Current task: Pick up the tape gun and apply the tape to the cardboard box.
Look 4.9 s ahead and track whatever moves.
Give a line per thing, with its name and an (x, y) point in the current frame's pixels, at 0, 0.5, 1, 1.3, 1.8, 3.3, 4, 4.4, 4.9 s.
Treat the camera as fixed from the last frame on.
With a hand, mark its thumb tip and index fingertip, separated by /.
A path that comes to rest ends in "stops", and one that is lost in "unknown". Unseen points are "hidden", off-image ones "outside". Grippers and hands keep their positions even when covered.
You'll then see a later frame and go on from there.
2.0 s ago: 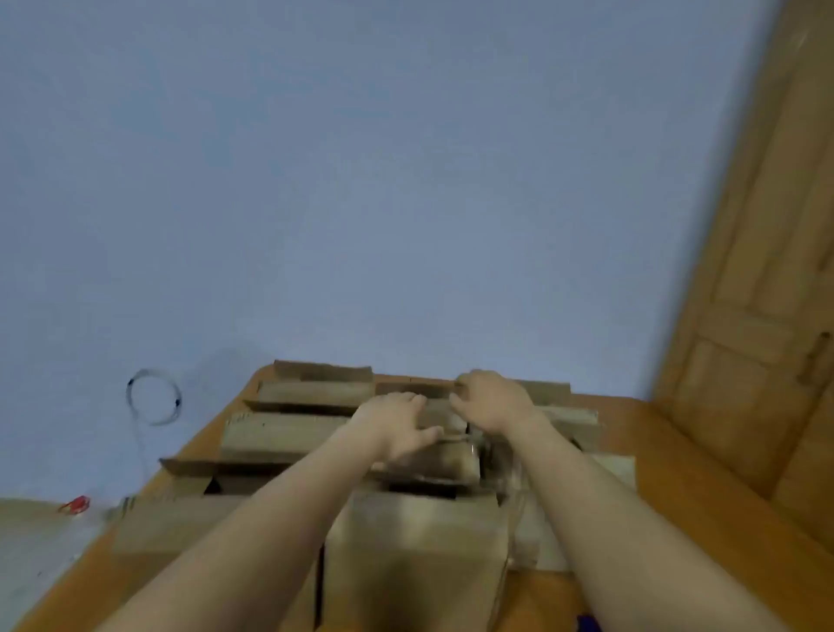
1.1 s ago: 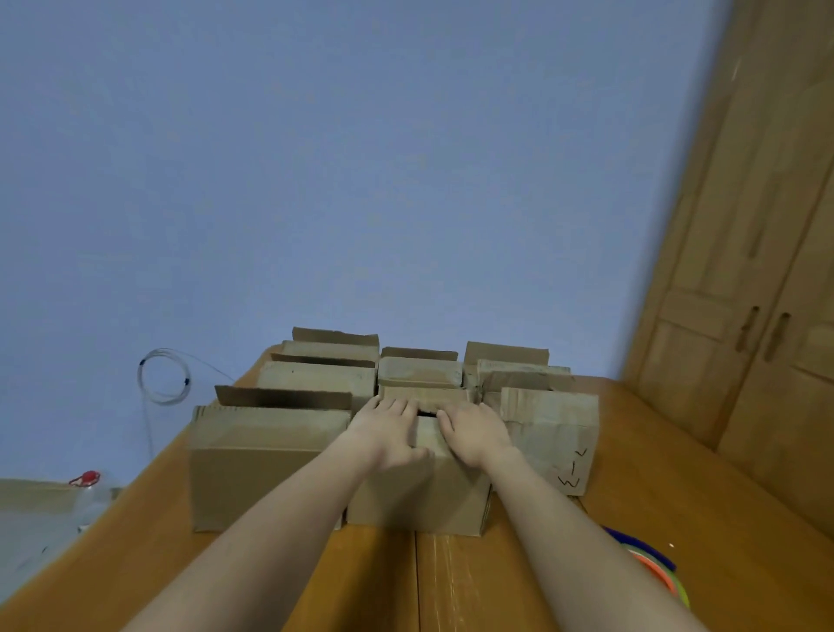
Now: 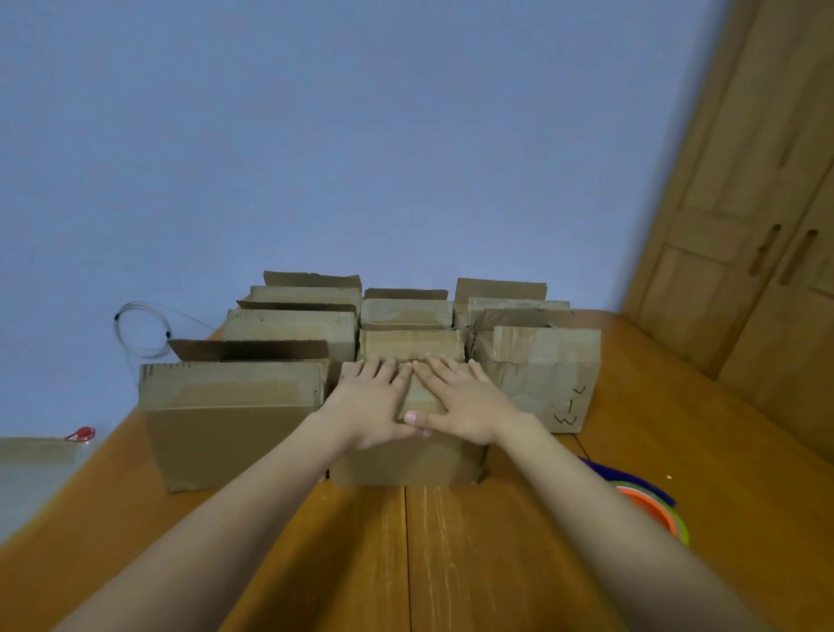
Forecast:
plain cardboard box: (408, 430) (422, 500) (430, 508) (436, 506) (438, 504) (443, 492) stops
blue and orange tape gun: (639, 498) (639, 498) (639, 498) (639, 498) (614, 510) (491, 396) (512, 394) (524, 399) (601, 391)
left hand: (430, 425)/(413, 356) (455, 502)/(434, 401) (462, 522)/(440, 410) (462, 528)/(442, 409) (466, 527)/(444, 408) (453, 404)/(441, 377) (435, 355)/(428, 364) (435, 366)/(426, 370) (372, 366)/(370, 361)
right hand: (404, 415)/(414, 359) (430, 483)/(429, 405) (439, 482)/(436, 422) (567, 443)/(535, 393) (614, 484)/(570, 436) (527, 377)/(520, 335) (547, 380)/(514, 330) (551, 390)/(512, 338) (605, 400)/(592, 335)

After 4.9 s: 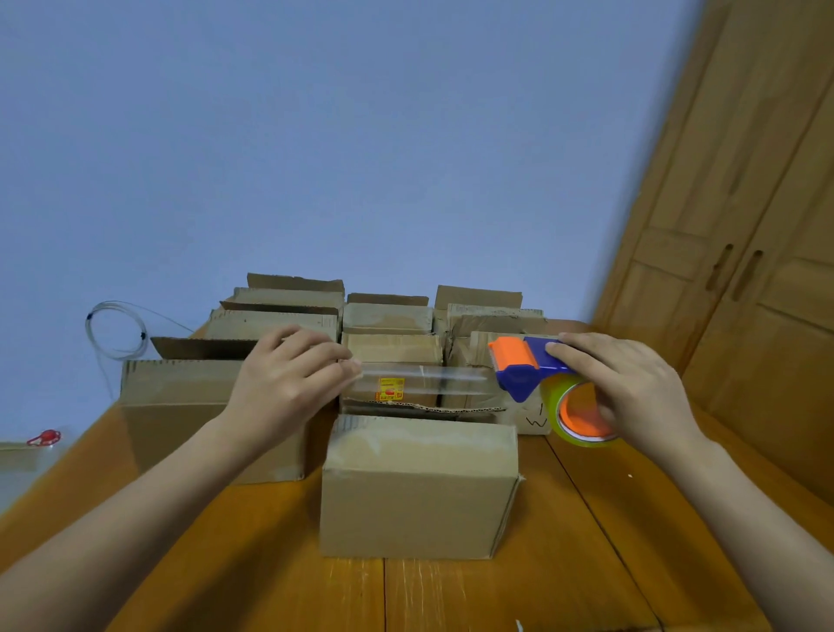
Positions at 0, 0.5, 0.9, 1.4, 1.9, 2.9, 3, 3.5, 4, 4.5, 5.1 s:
blue and orange tape gun: (554, 382) (556, 381) (565, 388) (585, 374) (585, 381) (571, 371) (571, 372) (579, 378) (586, 431) (602, 446) (571, 438)
left hand: (354, 364)/(353, 360) (355, 350)/(358, 346) (353, 371)/(357, 365) (367, 341)/(357, 349) (374, 359)/(381, 356) (389, 382)/(371, 349) (389, 380)/(370, 348) (371, 375)/(373, 356) (368, 385)/(383, 395) (349, 397)/(366, 403) (321, 378)/(341, 381)
right hand: (569, 400)/(557, 339) (569, 396)/(566, 334) (579, 410)/(572, 346) (588, 393)/(592, 331) (592, 394)/(592, 342) (576, 383)/(577, 332) (576, 382)/(579, 333) (590, 384)/(593, 337) (612, 446)/(595, 393) (629, 459)/(612, 405) (586, 445)/(579, 399)

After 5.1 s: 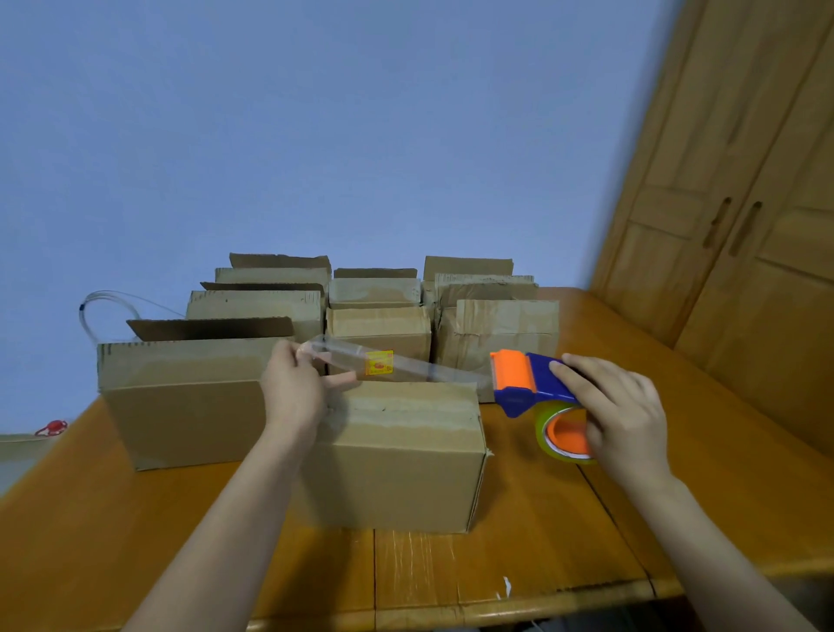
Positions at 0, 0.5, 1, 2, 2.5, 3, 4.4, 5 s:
blue and orange tape gun: (547, 397) (544, 406) (565, 412) (529, 410) stops
left hand: (299, 352)/(319, 354) (301, 361)/(316, 356) (293, 364)/(310, 357) (269, 357)/(288, 348) (266, 351)/(286, 348) (261, 365)/(263, 352) (262, 369)/(272, 353) (274, 382)/(279, 366)
right hand: (573, 407)/(562, 360) (574, 403)/(559, 367) (590, 427)/(582, 374) (547, 421)/(542, 373) (549, 424)/(537, 381) (561, 433)/(537, 379) stops

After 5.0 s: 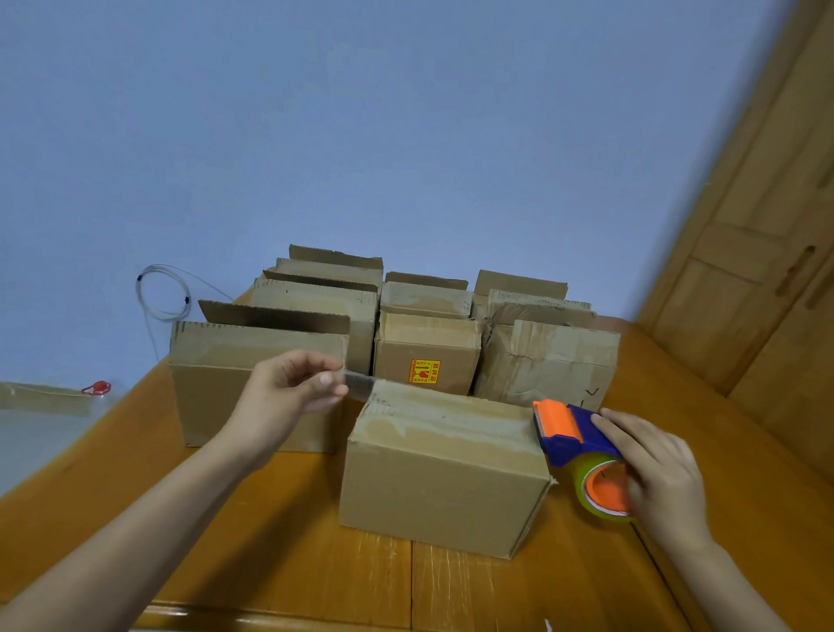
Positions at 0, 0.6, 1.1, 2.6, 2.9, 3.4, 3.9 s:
blue and orange tape gun: (584, 452) (585, 453) (586, 453) (594, 465) stops
left hand: (339, 383)/(344, 367) (322, 401)/(334, 361) (338, 368)/(338, 352) (343, 398)/(327, 368) (344, 390)/(328, 359) (340, 405)/(322, 368) (356, 433)/(339, 412)
right hand: (617, 476)/(600, 413) (610, 475)/(599, 412) (609, 475)/(602, 413) (621, 478)/(613, 424) stops

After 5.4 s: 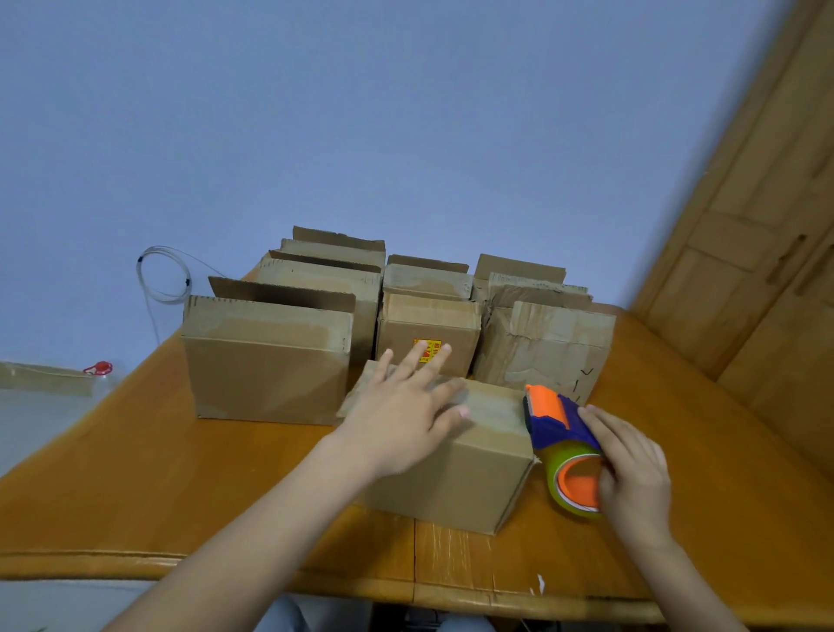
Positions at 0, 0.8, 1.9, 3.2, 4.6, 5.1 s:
plain cardboard box: (434, 448) (363, 447) (365, 443) (370, 443) (359, 444) (359, 444)
blue and orange tape gun: (564, 443) (494, 441) (502, 448) (511, 454) (538, 437) (542, 428)
left hand: (468, 405)/(470, 374) (465, 425)/(460, 370) (461, 432)/(466, 375) (467, 436)/(489, 411) (469, 436)/(469, 433) (462, 436)/(445, 455)
right hand: (601, 459)/(587, 408) (520, 453)/(513, 403) (517, 468)/(517, 409) (530, 477)/(504, 416) (556, 463)/(538, 402) (570, 455)/(547, 396)

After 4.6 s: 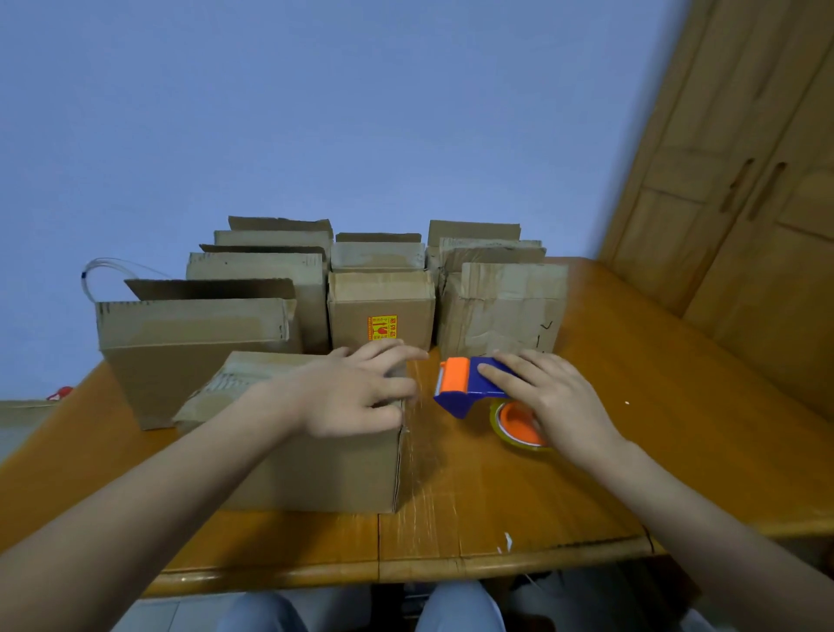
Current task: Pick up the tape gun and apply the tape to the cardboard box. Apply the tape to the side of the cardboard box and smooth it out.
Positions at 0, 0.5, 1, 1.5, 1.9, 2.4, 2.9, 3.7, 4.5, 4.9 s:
plain cardboard box: (297, 433) (299, 433) (303, 433) (347, 455) (384, 472) (402, 468) stops
blue and orange tape gun: (495, 397) (499, 388) (501, 371) (494, 351) (486, 343) (480, 339) (462, 325) (498, 330) (472, 328) (481, 330)
left hand: (407, 408)/(419, 405) (406, 408)/(396, 430) (357, 399)/(388, 362) (411, 395)/(389, 360) (420, 437)/(428, 374) (395, 361)/(386, 314) (407, 290)/(399, 254) (441, 295)/(433, 268) (389, 316)/(392, 326) (376, 314)/(380, 325)
right hand: (516, 421)/(490, 362) (530, 411)/(498, 356) (535, 382)/(505, 332) (525, 361)/(501, 308) (516, 341)/(485, 295) (507, 333)/(468, 282) (484, 327)/(457, 270) (520, 331)/(500, 274) (504, 327)/(463, 280) (508, 330)/(474, 286)

